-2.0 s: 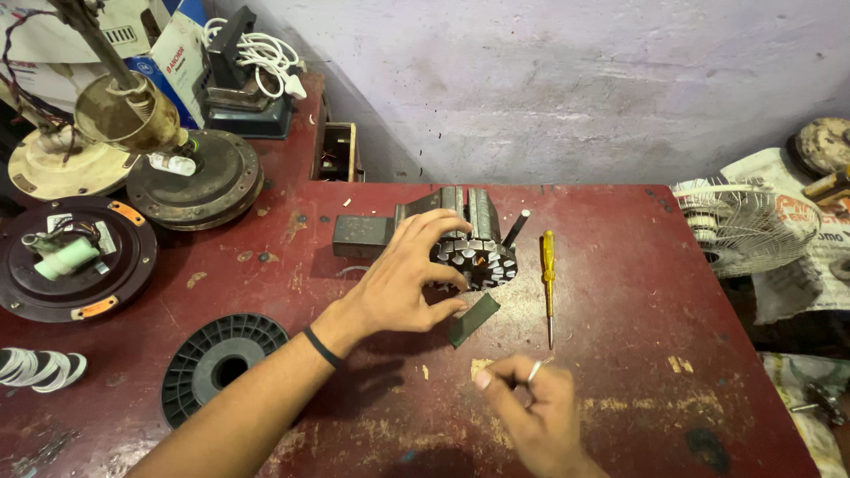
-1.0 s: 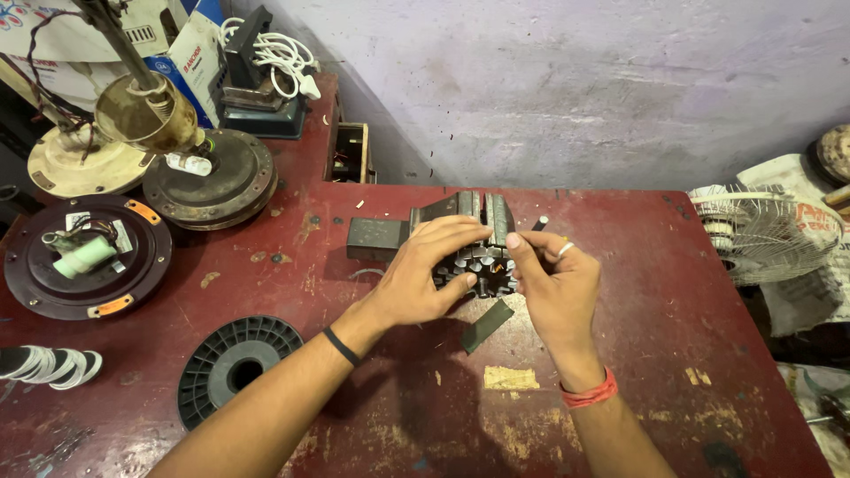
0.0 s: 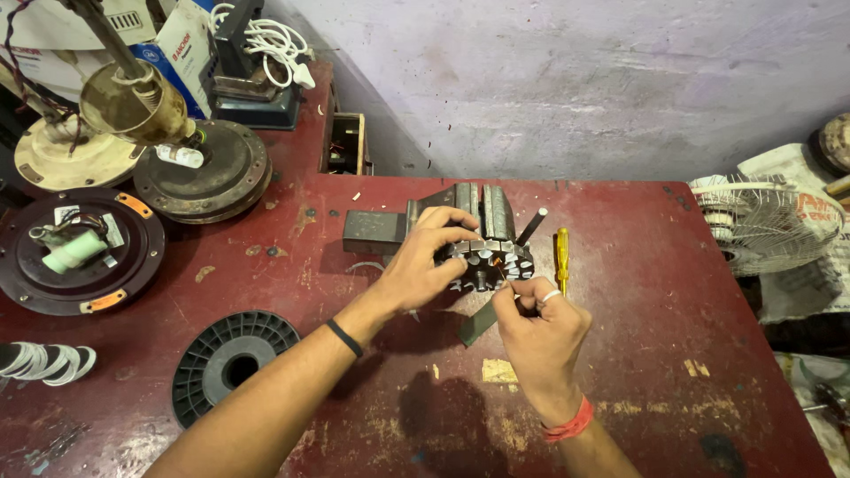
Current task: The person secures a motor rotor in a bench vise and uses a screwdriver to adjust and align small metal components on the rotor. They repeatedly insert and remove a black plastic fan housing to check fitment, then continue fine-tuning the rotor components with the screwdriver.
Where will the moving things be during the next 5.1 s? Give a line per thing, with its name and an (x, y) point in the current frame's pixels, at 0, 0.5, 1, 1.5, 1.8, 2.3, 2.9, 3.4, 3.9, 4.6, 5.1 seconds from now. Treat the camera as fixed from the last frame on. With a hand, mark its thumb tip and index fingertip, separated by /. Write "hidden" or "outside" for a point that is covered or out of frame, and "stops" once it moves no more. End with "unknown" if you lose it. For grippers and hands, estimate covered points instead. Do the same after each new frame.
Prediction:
left hand: (463, 264)/(477, 242) (476, 263)/(475, 239) (480, 275)/(481, 244) (483, 271)/(481, 243) (483, 268)/(479, 244) (481, 266)/(479, 242) (479, 272)/(478, 244) (479, 292)/(500, 270) (485, 297)/(483, 284) (477, 278)/(474, 238) (476, 262)/(474, 242)
right hand: (507, 286)/(508, 285) (512, 300)/(514, 303) (500, 338)/(497, 345) (493, 379)/(493, 381) (496, 388)/(496, 394) (484, 401)/(479, 406) (496, 269)/(486, 280) (497, 291)/(488, 290) (524, 286)/(518, 280) (504, 245)/(504, 236) (507, 264)/(513, 253)

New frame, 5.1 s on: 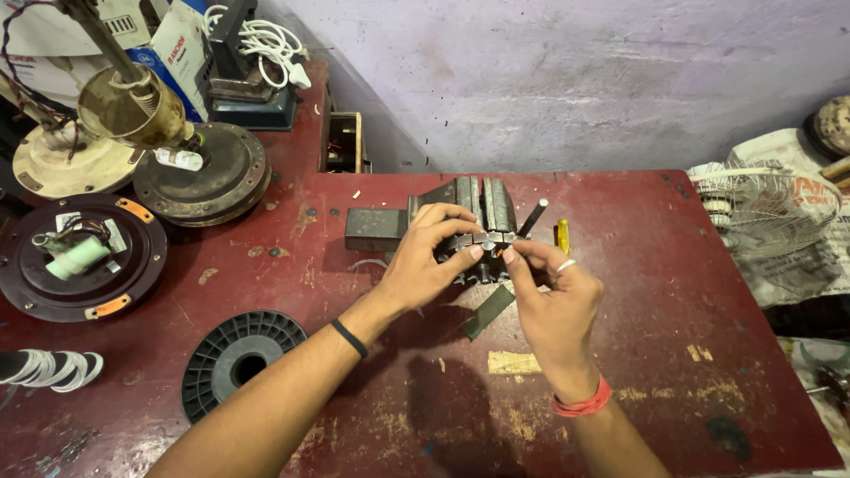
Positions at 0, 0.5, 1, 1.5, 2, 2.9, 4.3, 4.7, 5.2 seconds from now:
left hand: (479, 253)/(476, 234) (471, 243)/(470, 224) (473, 260)/(477, 231) (463, 265)/(477, 231) (480, 258)/(481, 228) (485, 260)/(481, 234) (488, 262)/(479, 238) (486, 267)/(490, 233) (481, 269)/(506, 242)
right hand: (510, 254)/(515, 243) (505, 246)/(510, 239) (498, 266)/(502, 249) (485, 259)/(488, 249) (496, 266)/(498, 250) (502, 256)/(505, 248) (487, 378)/(483, 366) (493, 280)/(493, 272) (483, 356)/(476, 356)

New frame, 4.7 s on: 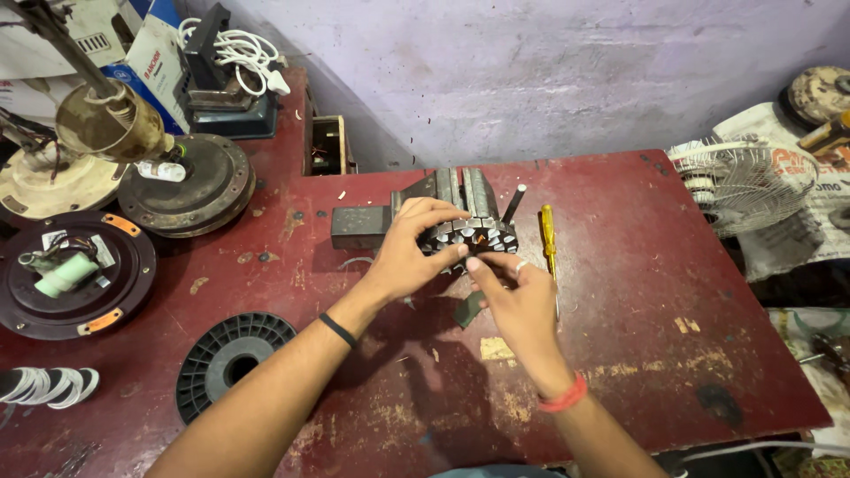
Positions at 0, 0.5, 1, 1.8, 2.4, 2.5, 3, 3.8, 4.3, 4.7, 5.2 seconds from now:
yellow-handled screwdriver: (550, 255) (550, 255) (550, 255) (550, 255) (550, 255) (550, 255) (550, 255) (547, 270) (653, 327) (631, 306) (623, 250)
left hand: (464, 252)/(466, 219) (459, 254)/(479, 225) (455, 278)/(448, 262) (447, 247)/(460, 209) (454, 248)/(457, 221) (455, 248)/(456, 223) (466, 249)/(465, 215) (464, 254)/(466, 200) (475, 247)/(463, 209) (424, 287)/(409, 268) (396, 294)/(390, 299)
right hand: (472, 264)/(473, 257) (469, 340)/(462, 340) (505, 279)/(499, 277) (489, 223)/(494, 215) (479, 266)/(483, 250) (480, 276)/(483, 258) (470, 371)/(464, 354) (547, 301)/(546, 300) (555, 288)/(562, 278) (528, 278)/(533, 268) (534, 222)/(536, 209)

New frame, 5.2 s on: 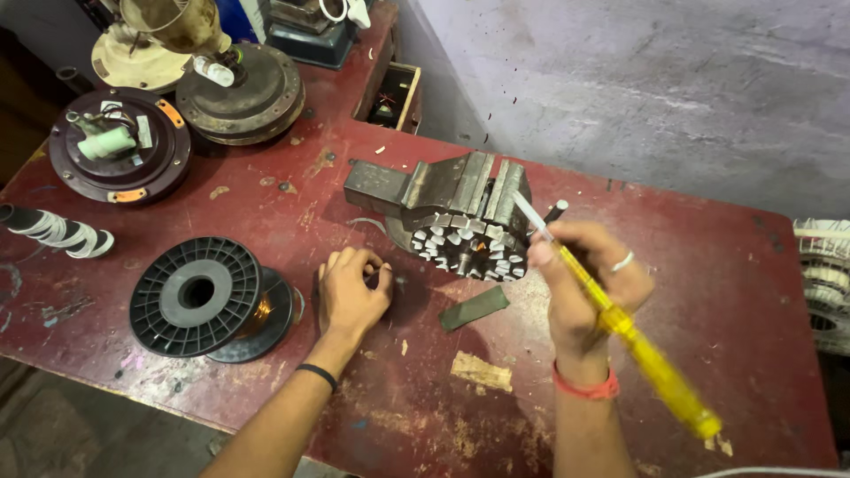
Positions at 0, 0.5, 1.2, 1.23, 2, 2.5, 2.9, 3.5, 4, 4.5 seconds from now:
yellow-handled screwdriver: (619, 323) (623, 314) (486, 305) (488, 307) (518, 281) (517, 310) (600, 236) (493, 286) stops
left hand: (387, 268)/(378, 270) (381, 256)/(372, 249) (459, 248)/(500, 194) (458, 249)/(499, 193) (462, 248)/(505, 195) (481, 239)/(475, 193) (472, 288)/(441, 278) (451, 385)/(433, 373) (424, 394)/(418, 393) (436, 294)/(456, 280)
right hand: (545, 246)/(553, 232) (567, 236)/(572, 220) (516, 275)/(503, 265) (516, 276)/(502, 264) (510, 265)/(499, 253) (641, 206)/(628, 210) (630, 193)/(641, 184) (577, 245)/(591, 242) (466, 293)/(472, 301) (471, 307)/(464, 296)

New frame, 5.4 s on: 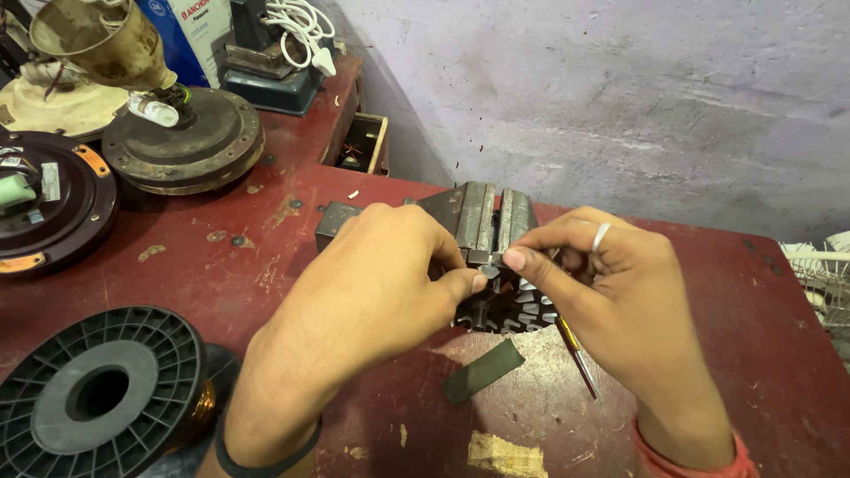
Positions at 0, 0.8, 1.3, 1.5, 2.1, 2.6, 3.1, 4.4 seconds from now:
left hand: (475, 282)/(457, 275) (461, 273)/(426, 301) (460, 277)/(424, 312) (461, 281)/(426, 313) (472, 291)/(436, 313) (475, 328)/(446, 337) (471, 367)/(444, 365) (481, 291)/(467, 252)
right hand: (515, 258)/(520, 244) (512, 240)/(515, 229) (511, 238)/(516, 229) (508, 236)/(501, 233) (493, 291)/(478, 251) (505, 290)/(488, 248) (505, 314)/(486, 266) (488, 300)/(491, 270)

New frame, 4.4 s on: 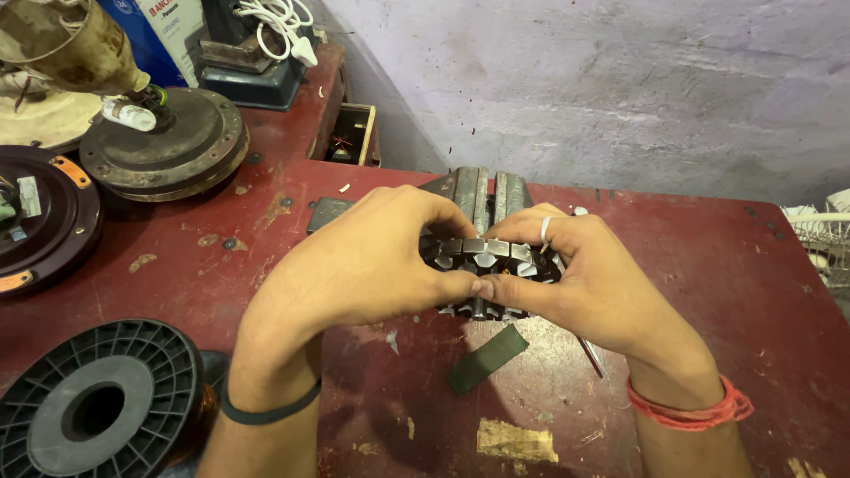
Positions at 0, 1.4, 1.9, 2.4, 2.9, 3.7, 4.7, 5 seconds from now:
left hand: (475, 286)/(459, 244) (458, 267)/(445, 284) (469, 287)/(477, 250) (471, 296)/(473, 252) (477, 296)/(479, 248) (458, 280)/(486, 225) (527, 287)/(538, 242) (524, 288)/(532, 246)
right hand: (483, 293)/(485, 262) (509, 320)/(490, 284) (492, 379)/(483, 385) (473, 438)/(471, 428) outside (462, 368)/(479, 375) (634, 214)/(635, 213) (619, 207)/(618, 218)

